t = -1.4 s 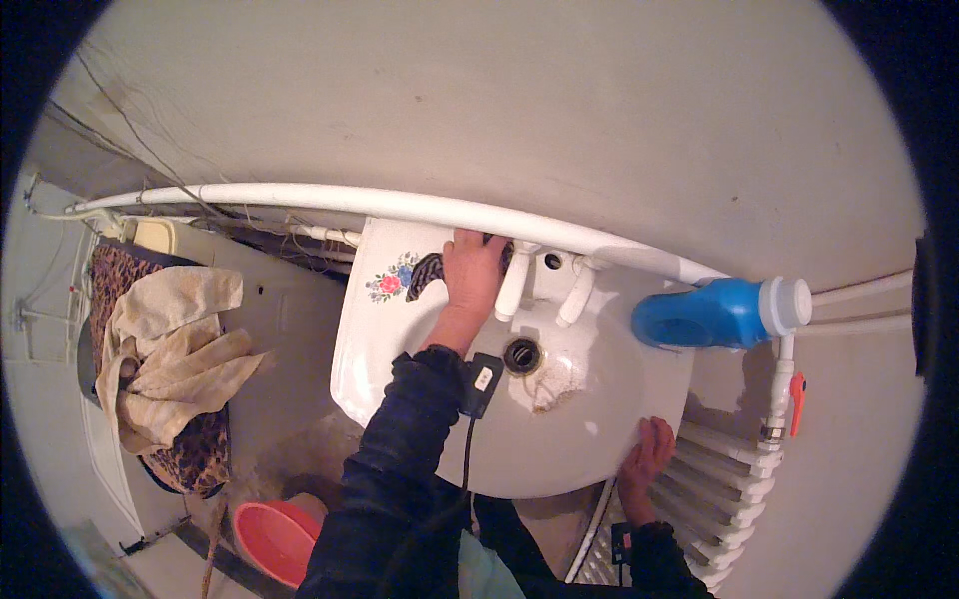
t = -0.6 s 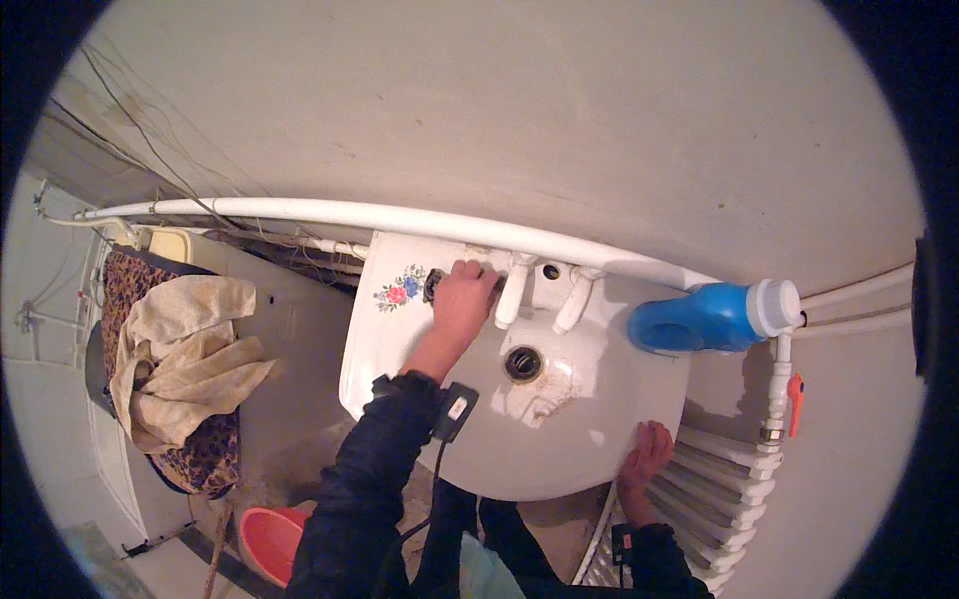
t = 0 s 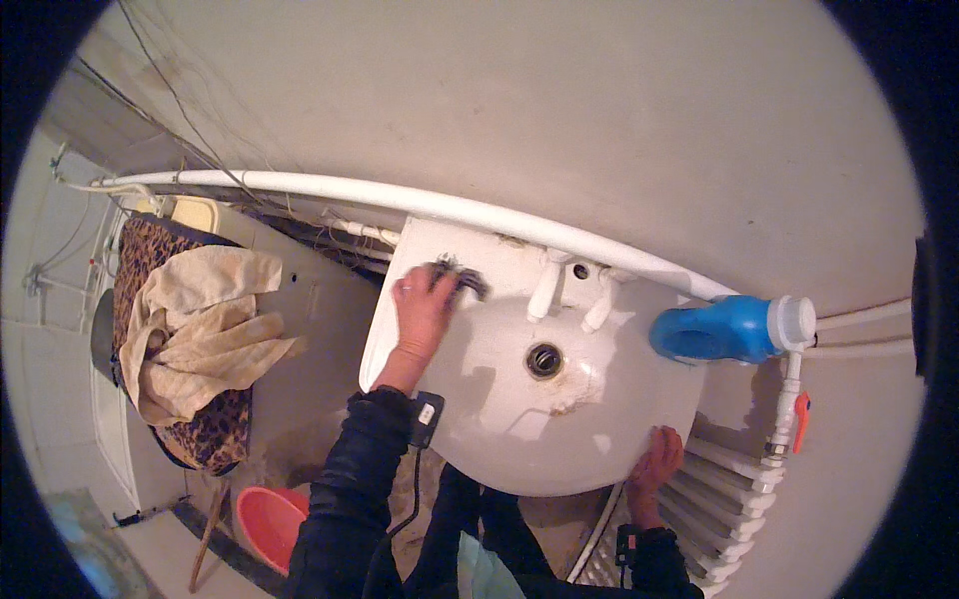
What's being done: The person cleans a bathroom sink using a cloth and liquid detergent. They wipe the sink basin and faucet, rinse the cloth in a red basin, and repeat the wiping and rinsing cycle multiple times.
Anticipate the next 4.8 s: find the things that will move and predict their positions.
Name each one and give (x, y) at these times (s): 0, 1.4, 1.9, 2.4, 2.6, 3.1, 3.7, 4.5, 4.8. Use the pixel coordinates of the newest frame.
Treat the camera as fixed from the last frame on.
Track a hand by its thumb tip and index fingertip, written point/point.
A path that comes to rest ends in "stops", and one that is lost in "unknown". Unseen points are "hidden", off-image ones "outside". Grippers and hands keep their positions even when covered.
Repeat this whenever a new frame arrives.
dark patterned cloth: (457, 279) (450, 276) (536, 265) (535, 260) (536, 256) (536, 255) (556, 276) (545, 292) (545, 273)
left hand: (446, 299)/(449, 274) (456, 314)/(465, 282) (516, 287)/(534, 259) (523, 286)/(532, 269) (525, 286)/(534, 269) (524, 275)/(535, 258) (541, 304)/(551, 268) (536, 312)/(548, 288) (537, 295)/(543, 272)

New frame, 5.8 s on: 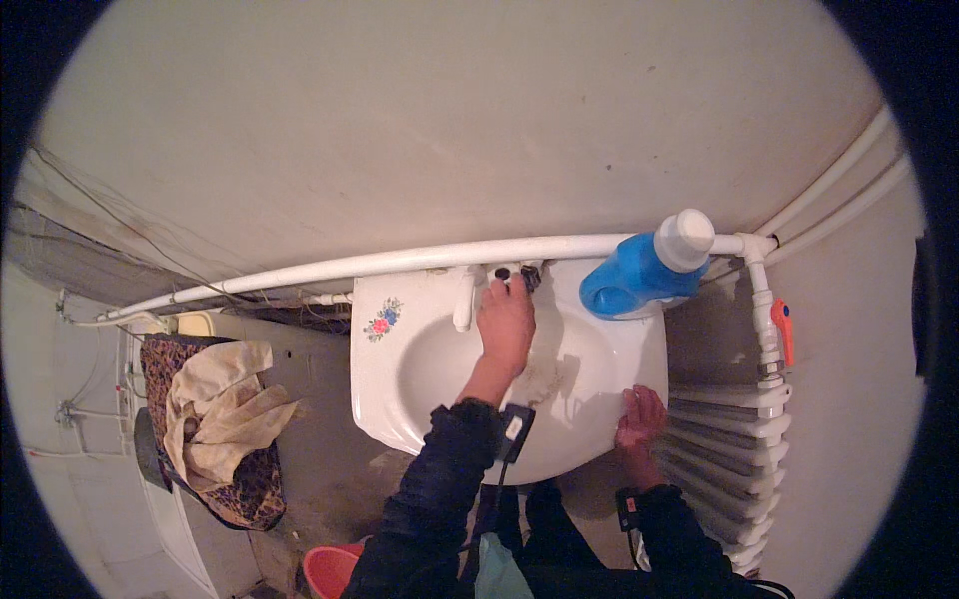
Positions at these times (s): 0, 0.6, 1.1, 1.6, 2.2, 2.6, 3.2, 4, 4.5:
dark patterned cloth: (527, 280) (551, 233) (348, 260) (440, 263) (446, 253) (372, 264) (306, 274) (387, 258) (574, 241)
left hand: (521, 301)/(512, 287) (540, 264)/(538, 237) (354, 270)/(346, 250) (416, 245)/(409, 243) (456, 269)/(435, 239) (353, 284)/(347, 257) (287, 287)/(275, 267) (376, 285)/(363, 253) (552, 262)/(567, 229)
right hand: (627, 414)/(628, 394) (630, 414)/(631, 392) (631, 414)/(631, 392) (634, 411)/(636, 391) (638, 408)/(641, 389) (647, 405)/(648, 391) (656, 405)/(657, 392) (626, 416)/(628, 395) (613, 420)/(618, 397)

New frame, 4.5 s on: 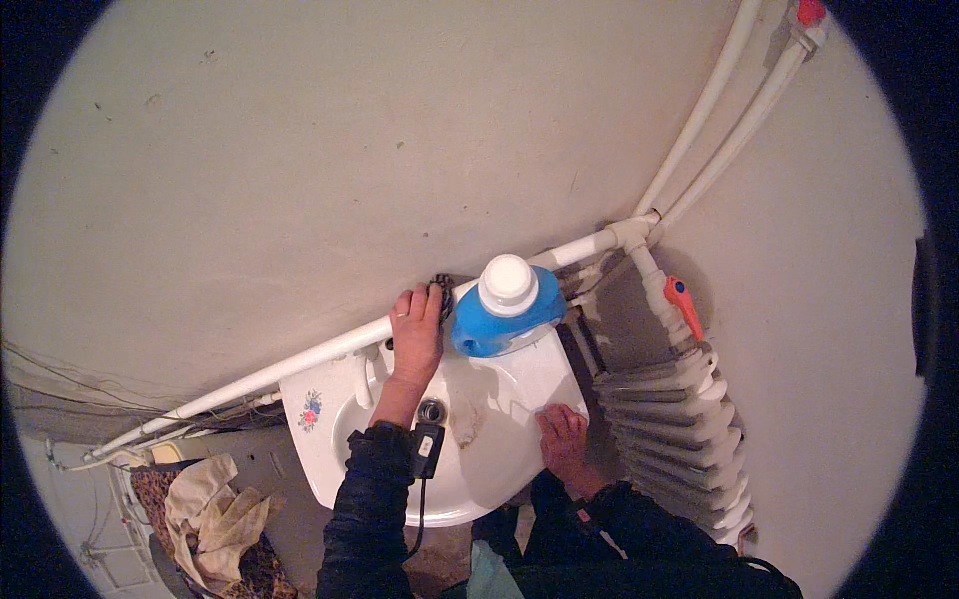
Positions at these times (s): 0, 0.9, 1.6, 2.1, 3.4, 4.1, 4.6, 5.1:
dark patterned cloth: (442, 295) (425, 366) (456, 441) (480, 447) (484, 435) (492, 431) (572, 381) (640, 236)
left hand: (428, 320)/(430, 287) (413, 407)/(419, 381) (446, 459)/(443, 430) (474, 454)/(473, 411) (458, 428)/(462, 417) (479, 436)/(476, 409) (470, 461)/(460, 434) (442, 495)/(439, 478)
right hand: (546, 437)/(541, 416) (544, 427)/(539, 411) (479, 442)/(467, 419) (487, 445)/(472, 421) (504, 458)/(496, 430) (503, 446)/(505, 410) (576, 373)/(579, 342) (640, 258)/(637, 233)

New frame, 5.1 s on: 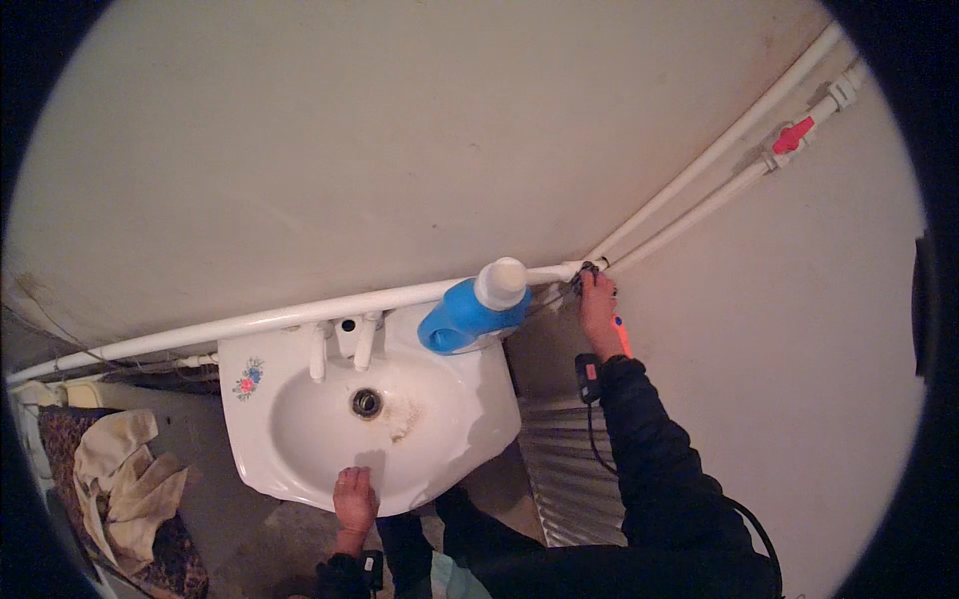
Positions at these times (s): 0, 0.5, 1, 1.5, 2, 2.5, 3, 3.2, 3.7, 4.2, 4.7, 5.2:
dark patterned cloth: (586, 277) (591, 274) (583, 274) (592, 266) (597, 261) (589, 272) (585, 274) (591, 277) (674, 207) (630, 262) (724, 169) (718, 160)
right hand: (582, 296)/(584, 275) (587, 283)/(591, 266) (586, 280)/(584, 268) (596, 273)/(597, 261) (599, 270)/(594, 256) (594, 278)/(595, 269) (591, 283)/(589, 272) (595, 284)/(592, 271) (684, 217)/(679, 199) (639, 262)/(641, 256) (737, 185)/(734, 168) (731, 177)/(723, 164)

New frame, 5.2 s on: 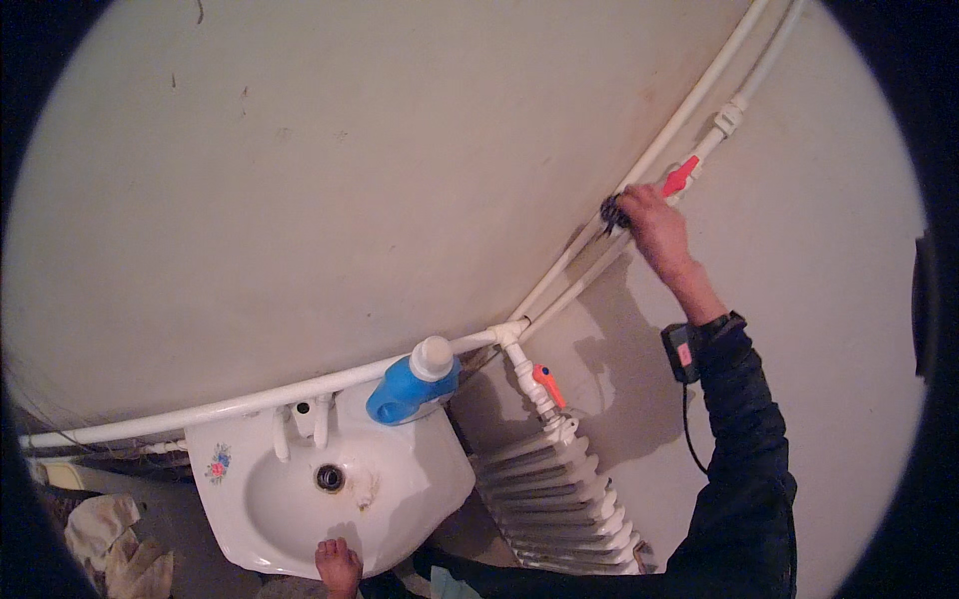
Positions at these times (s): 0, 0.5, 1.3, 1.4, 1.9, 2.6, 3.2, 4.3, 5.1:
dark patterned cloth: (614, 213) (606, 218) (581, 275) (575, 280) (551, 308) (496, 418) (334, 483) (211, 429) (346, 564)
left hand: (350, 555)/(343, 545) (349, 556)/(342, 548) (350, 558)/(342, 549) (350, 559)/(342, 549) (351, 560)/(344, 549) (350, 554)/(344, 539) (262, 536)/(238, 517) (266, 533)/(236, 519) outside
right hand: (628, 225)/(619, 215) (613, 221)/(611, 212) (555, 293)/(553, 283) (550, 299)/(548, 288) (526, 326)/(525, 321) (511, 426)/(485, 419) (344, 495)/(326, 476) (223, 453)/(208, 441) (362, 575)/(347, 576)

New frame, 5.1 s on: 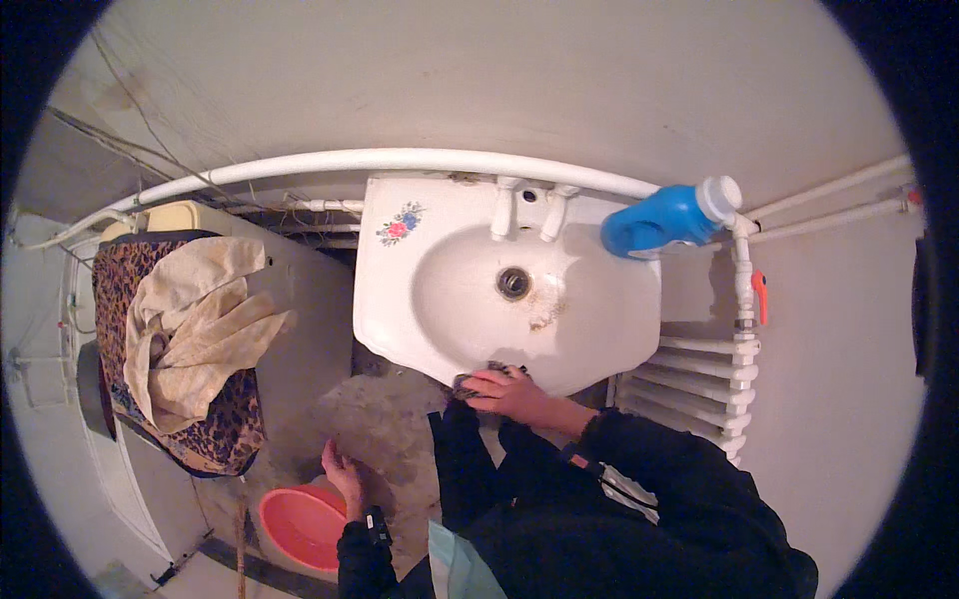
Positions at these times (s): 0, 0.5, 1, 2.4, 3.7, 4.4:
dark patterned cloth: (482, 383) (630, 313) (596, 334) (558, 256) (547, 325) (425, 426)
left hand: (345, 456)/(331, 441) (383, 469)/(375, 452) (389, 483)/(383, 472) (407, 473)/(403, 461) (405, 464)/(404, 454) (424, 550)/(416, 544)
right hand: (491, 402)/(476, 397) (629, 334)/(629, 315) (588, 355)/(588, 336) (565, 224)/(540, 232) (544, 302)/(530, 305) (401, 426)/(407, 408)

